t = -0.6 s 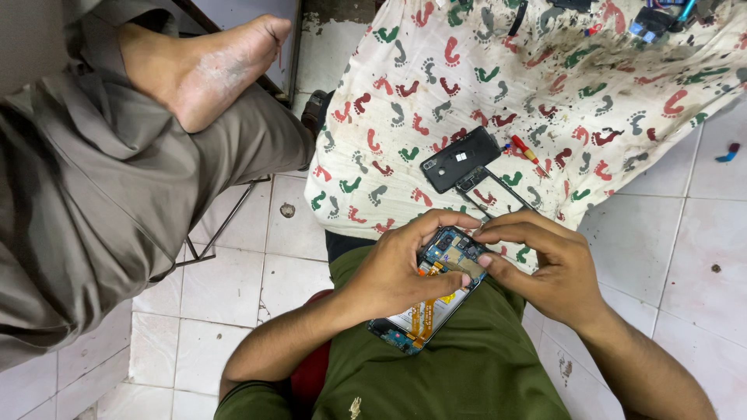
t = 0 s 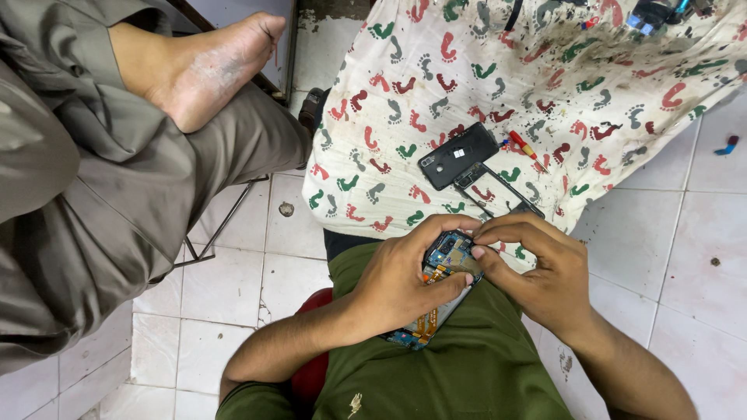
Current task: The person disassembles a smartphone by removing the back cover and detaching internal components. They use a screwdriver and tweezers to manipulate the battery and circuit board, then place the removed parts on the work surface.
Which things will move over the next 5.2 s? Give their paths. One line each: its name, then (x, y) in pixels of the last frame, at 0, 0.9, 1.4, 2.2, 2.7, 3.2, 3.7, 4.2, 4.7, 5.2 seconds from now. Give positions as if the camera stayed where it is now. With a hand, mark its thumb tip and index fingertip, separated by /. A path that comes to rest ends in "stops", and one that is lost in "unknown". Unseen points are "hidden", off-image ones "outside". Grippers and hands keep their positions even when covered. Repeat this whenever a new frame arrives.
opened smartphone with exposed battery and circuit board: (432, 291) (455, 291) (457, 281) (464, 284) (477, 277) (477, 298) (467, 288) (461, 297) (459, 280) (476, 300)
left hand: (468, 280)/(472, 222) (477, 291)/(480, 239) (468, 257)/(467, 211) (466, 262)/(471, 226) (409, 261)/(474, 190) (453, 288)/(451, 280) (424, 294)/(427, 290) (424, 307)/(427, 306) (447, 303)/(449, 290) (491, 323)/(486, 311)
right hand: (481, 250)/(484, 239) (485, 269)/(488, 248) (502, 266)/(517, 242) (492, 273)/(515, 244) (509, 286)/(500, 238) (514, 294)/(488, 259) outside (498, 417)/(487, 374) (476, 317)/(485, 311) (516, 316)/(530, 316)

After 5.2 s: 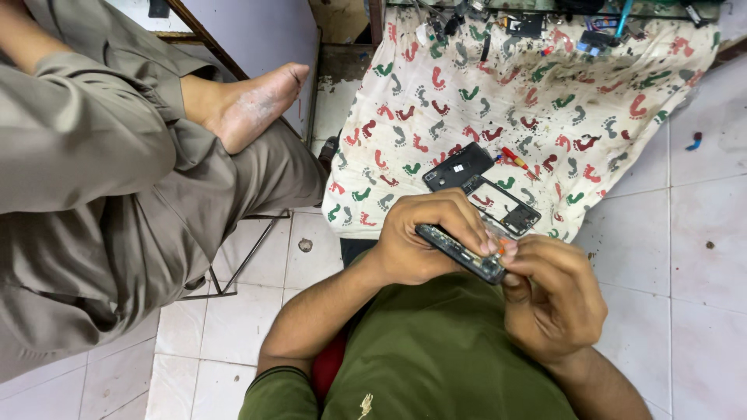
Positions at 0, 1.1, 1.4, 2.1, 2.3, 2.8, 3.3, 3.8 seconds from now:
opened smartphone with exposed battery and circuit board: (469, 247) (495, 251) (496, 252) (505, 326) (510, 339) (493, 274) (489, 237) (487, 262)
left hand: (483, 264)/(476, 248) (514, 263)/(508, 250) (511, 263)/(507, 250) (528, 379)/(521, 419) (521, 387)/outside (504, 277)/(507, 269) (514, 260)/(501, 240) (506, 272)/(502, 260)
right hand: (505, 261)/(516, 256) (540, 261)/(542, 248) (537, 265)/(542, 251) (525, 355)/(557, 375) (530, 367)/(561, 391) (534, 276)/(542, 272) (528, 256)/(535, 241) (533, 278)/(540, 264)

